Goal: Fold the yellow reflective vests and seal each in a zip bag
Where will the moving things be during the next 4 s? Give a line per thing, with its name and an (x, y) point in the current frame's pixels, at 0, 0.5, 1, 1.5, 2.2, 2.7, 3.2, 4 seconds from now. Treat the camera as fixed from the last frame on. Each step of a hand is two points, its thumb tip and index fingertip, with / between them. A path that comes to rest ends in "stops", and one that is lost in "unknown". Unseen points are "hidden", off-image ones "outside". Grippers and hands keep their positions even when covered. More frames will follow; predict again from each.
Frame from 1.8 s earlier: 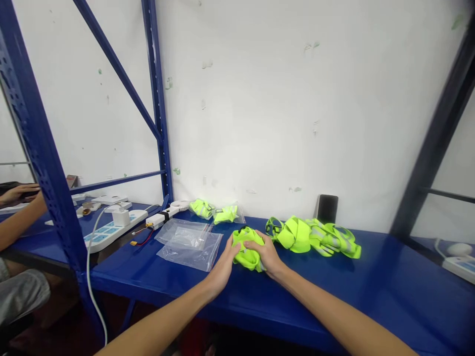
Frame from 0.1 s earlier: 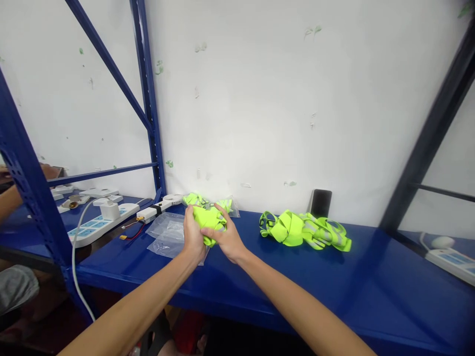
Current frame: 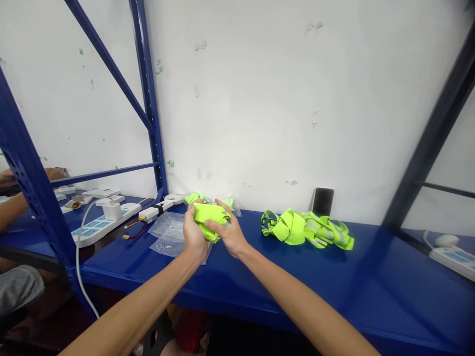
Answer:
yellow reflective vest: (211, 220) (230, 229) (229, 236) (229, 240) (226, 239) (228, 237) (227, 245) (223, 244)
clear zip bag: (172, 245) (172, 245) (178, 250) (184, 252) (191, 242) (186, 236) (179, 245) (179, 246)
left hand: (194, 205)/(202, 202) (210, 238)/(212, 216) (203, 265)/(208, 230) (208, 262)/(211, 232) (216, 255)/(216, 224) (216, 249)/(217, 220) (218, 256)/(221, 228) (216, 258)/(222, 229)
right hand: (205, 225)/(214, 201) (227, 229)/(231, 218) (228, 234)/(229, 228) (229, 234)/(226, 233) (231, 232)/(223, 234) (232, 228)/(222, 232) (226, 240)/(223, 236) (227, 232)/(218, 237)

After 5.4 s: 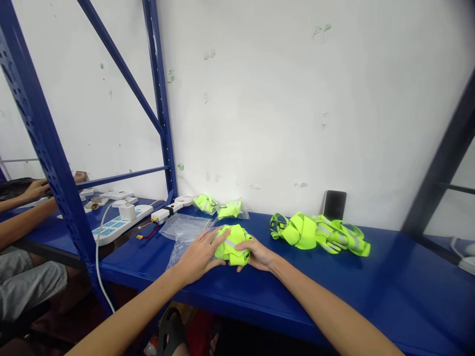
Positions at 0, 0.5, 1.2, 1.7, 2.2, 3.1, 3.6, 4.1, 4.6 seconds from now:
yellow reflective vest: (232, 245) (232, 246) (232, 249) (227, 244) (228, 250) (227, 258) (226, 259) (225, 258) (224, 255)
left hand: (226, 262)/(232, 231) (225, 263)/(225, 228) (227, 270)/(231, 228) (222, 267)/(220, 219) (224, 271)/(221, 234) (223, 268)/(228, 242) (223, 265)/(228, 244) (226, 266)/(226, 248) (222, 266)/(225, 244)
right hand: (235, 249)/(227, 238) (235, 249)/(230, 235) (232, 245)/(236, 238) (232, 241)/(234, 234) (230, 247)/(227, 236) (226, 251)/(223, 246) (225, 246)/(225, 246) (226, 254)/(227, 245) (230, 249)/(226, 227)

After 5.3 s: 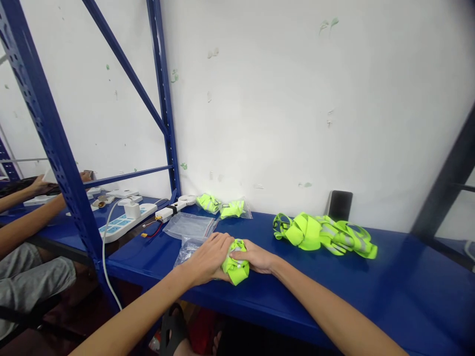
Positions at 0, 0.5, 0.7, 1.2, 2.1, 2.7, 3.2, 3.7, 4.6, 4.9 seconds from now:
yellow reflective vest: (235, 262) (232, 267) (233, 265) (228, 269) (200, 257) (198, 258) (203, 266) (204, 270) (191, 267) (188, 267)
clear zip bag: (196, 256) (205, 271) (205, 265) (200, 262) (201, 257) (200, 257) (204, 267) (204, 270) (192, 266) (190, 265)
left hand: (238, 281)/(237, 249) (244, 284)/(238, 245) (233, 282)/(237, 251) (230, 282)/(240, 259) (236, 251)/(243, 240) (242, 249)/(250, 239) (222, 229)/(230, 221) (223, 234)/(228, 246) (211, 226)/(209, 234) (218, 231)/(216, 236)
right hand: (231, 258)/(229, 250) (229, 246)/(231, 254) (235, 248)/(229, 254) (232, 288)/(220, 256) (220, 260)/(219, 257) (222, 254)/(221, 255) (225, 240)/(226, 257) (233, 235)/(229, 247) (222, 261)/(218, 251) (213, 272)/(222, 279)

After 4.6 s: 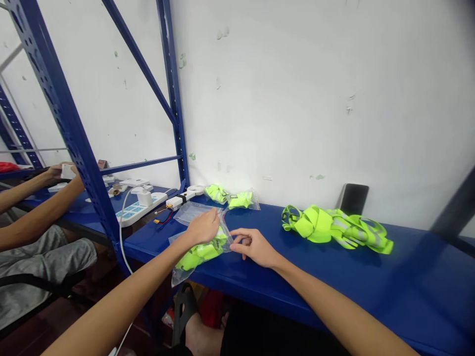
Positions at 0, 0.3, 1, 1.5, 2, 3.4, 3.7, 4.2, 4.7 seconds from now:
yellow reflective vest: (200, 251) (197, 251) (198, 237) (206, 253) (204, 249) (209, 255) (211, 255) (211, 255) (214, 257)
clear zip bag: (201, 250) (200, 249) (203, 236) (207, 251) (206, 247) (211, 254) (213, 254) stops
left hand: (219, 214)/(217, 222) (226, 219)/(224, 224) (229, 218)/(227, 221) (231, 231)/(227, 234) (228, 230)/(229, 228) (229, 217)/(228, 224) (229, 218)/(225, 225) (228, 218)/(226, 225) (230, 220)/(230, 226)
right hand: (230, 247)/(226, 238) (222, 256)/(230, 264) (227, 237)/(232, 250) (229, 237)/(228, 239) (232, 232)/(232, 238) (233, 230)/(230, 232) stops

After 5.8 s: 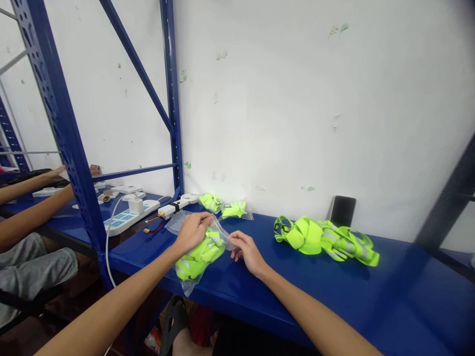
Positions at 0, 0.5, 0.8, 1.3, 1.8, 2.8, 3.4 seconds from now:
yellow reflective vest: (200, 255) (199, 252) (199, 252) (203, 253) (212, 258) hidden (232, 198)
clear zip bag: (201, 253) (200, 250) (200, 250) (204, 252) (212, 257) hidden (234, 197)
left hand: (213, 216)/(217, 222) (209, 213)/(212, 220) (209, 215)/(212, 222) (214, 215)/(217, 222) (223, 218)/(226, 227) (202, 235)/(205, 232) (203, 236)/(205, 233)

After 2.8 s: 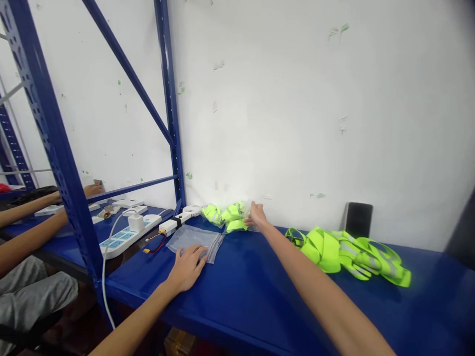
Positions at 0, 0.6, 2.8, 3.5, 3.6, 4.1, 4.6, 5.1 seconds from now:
yellow reflective vest: (318, 248) (316, 253) (256, 260) (260, 309) (257, 308) (271, 301) (255, 319) (224, 323)

